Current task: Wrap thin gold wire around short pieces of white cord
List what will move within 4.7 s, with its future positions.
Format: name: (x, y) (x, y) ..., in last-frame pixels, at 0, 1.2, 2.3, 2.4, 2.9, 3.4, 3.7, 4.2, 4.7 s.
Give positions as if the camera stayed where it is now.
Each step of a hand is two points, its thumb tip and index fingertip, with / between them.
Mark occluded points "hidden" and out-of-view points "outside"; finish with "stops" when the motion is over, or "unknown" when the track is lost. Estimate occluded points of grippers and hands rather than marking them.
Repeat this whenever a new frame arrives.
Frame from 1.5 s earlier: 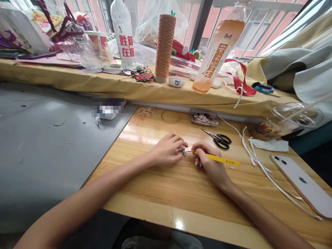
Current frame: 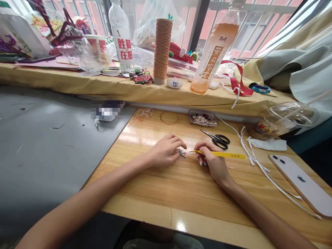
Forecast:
yellow tweezers: (219, 154) (210, 160) (211, 158) (211, 156) (213, 156) (206, 156) (207, 160) (215, 122) (189, 140)
small wire-wrapped white cord piece: (182, 152) (185, 157) (185, 155) (185, 154) (183, 155) (183, 149) (185, 148) (209, 119) hidden
left hand: (180, 152)/(186, 151) (181, 155)/(184, 157) (182, 152)/(184, 155) (182, 152)/(184, 155) (181, 152)/(183, 152) (181, 148)/(185, 145) (184, 150)/(186, 146) (174, 139)/(179, 134) (184, 150)/(187, 142)
right hand: (199, 148)/(195, 151) (193, 154)/(189, 158) (192, 152)/(187, 155) (192, 151)/(187, 154) (194, 150)/(190, 153) (190, 149)/(184, 150) (189, 150)/(183, 153) (209, 118)/(209, 120) (195, 140)/(194, 128)

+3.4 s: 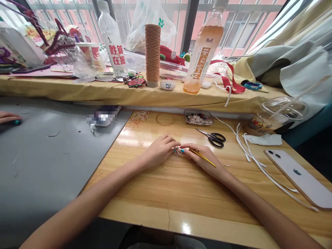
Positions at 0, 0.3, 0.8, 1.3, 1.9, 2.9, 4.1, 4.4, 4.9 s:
yellow tweezers: (200, 156) (201, 159) (209, 121) (184, 140) (140, 133) (137, 139) stops
small wire-wrapped white cord piece: (178, 149) (180, 149) (204, 119) hidden hidden hidden hidden hidden hidden
length of white cord: (254, 160) (254, 160) (254, 160) (254, 160) (254, 142) (178, 156) (171, 142) (171, 136) (179, 131)
left hand: (176, 149)/(180, 146) (179, 151)/(182, 146) (170, 140)/(174, 135) (180, 151)/(183, 142) (141, 144)/(140, 133) (171, 133)/(173, 135) (177, 146)/(180, 144) (175, 136)/(177, 130) (163, 129)/(168, 129)
right hand: (185, 149)/(180, 151) (184, 151)/(179, 153) (204, 117)/(204, 119) (190, 140)/(188, 128) (256, 138)/(253, 140) (176, 156)/(174, 163) (192, 140)/(190, 133) (192, 136)/(188, 135) (205, 132)/(203, 128)

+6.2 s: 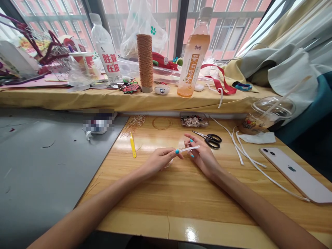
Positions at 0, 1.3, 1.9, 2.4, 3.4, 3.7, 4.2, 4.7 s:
length of white cord: (181, 151) (160, 135) (181, 149) (181, 152) (181, 153) (181, 153) (182, 152) (186, 144)
left hand: (179, 150)/(182, 159) (161, 136)/(164, 139) (179, 153)/(181, 158) (177, 153)/(178, 161) (176, 154)/(177, 163) (177, 155)/(177, 163) (177, 155)/(180, 162) (175, 150)/(175, 159)
right hand: (188, 141)/(186, 135) (193, 140)/(190, 146) (187, 141)/(182, 138) (183, 148)/(176, 137) (183, 145)/(174, 139) (183, 145)/(174, 140) (186, 142)/(175, 141) (197, 132)/(192, 140)

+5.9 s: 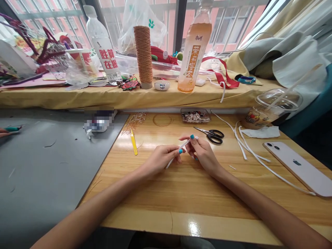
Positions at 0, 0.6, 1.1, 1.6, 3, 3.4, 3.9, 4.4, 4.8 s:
length of white cord: (183, 146) (184, 144) (185, 147) (186, 148) (167, 138) (170, 137) (169, 137) (174, 142) (179, 147)
left hand: (182, 151)/(184, 158) (175, 153)/(174, 156) (174, 156)/(178, 160) (183, 159)/(183, 166) (172, 135)/(177, 138) (173, 140)/(172, 146) (170, 141)/(170, 140) (169, 144)/(177, 139) (167, 149)/(181, 143)
right hand: (189, 136)/(180, 141) (191, 133)/(187, 139) (194, 131)/(193, 138) (196, 130)/(193, 137) (173, 154)/(167, 149) (175, 150)/(174, 154) (175, 149)/(175, 154) (177, 149)/(173, 152) (183, 141)/(177, 152)

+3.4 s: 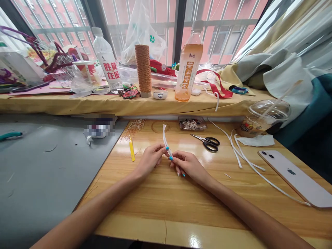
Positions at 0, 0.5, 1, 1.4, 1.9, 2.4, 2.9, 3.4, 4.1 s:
length of white cord: (166, 144) (166, 144) (170, 149) (175, 154) stops
left hand: (169, 147)/(168, 153) (166, 148)/(167, 146) (165, 150)/(173, 146) (163, 156)/(177, 150) (165, 156)/(175, 147) (162, 153)/(172, 150) (170, 152)/(175, 151) (168, 150)/(173, 149) (167, 154)/(173, 152)
right hand: (171, 157)/(170, 161) (171, 156)/(171, 161) (172, 156)/(169, 159) (178, 148)/(173, 159) (175, 152)/(173, 157) (179, 154)/(171, 155) (180, 157)/(176, 155) (180, 156)/(174, 153) (181, 152)/(175, 154)

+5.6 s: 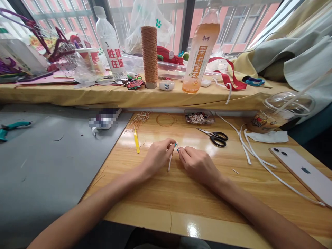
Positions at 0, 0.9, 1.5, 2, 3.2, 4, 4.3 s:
left hand: (174, 145)/(176, 145) (179, 147)/(182, 146) (176, 143)/(180, 144) (177, 146)/(177, 149) (174, 146)/(179, 145) (176, 151)/(179, 151) (176, 150)/(179, 151)
right hand: (182, 154)/(182, 159) (181, 151)/(183, 163) (178, 151)/(178, 159) (180, 149)/(176, 154) (182, 149)/(176, 150) (182, 153)/(177, 155) (181, 151)/(178, 153)

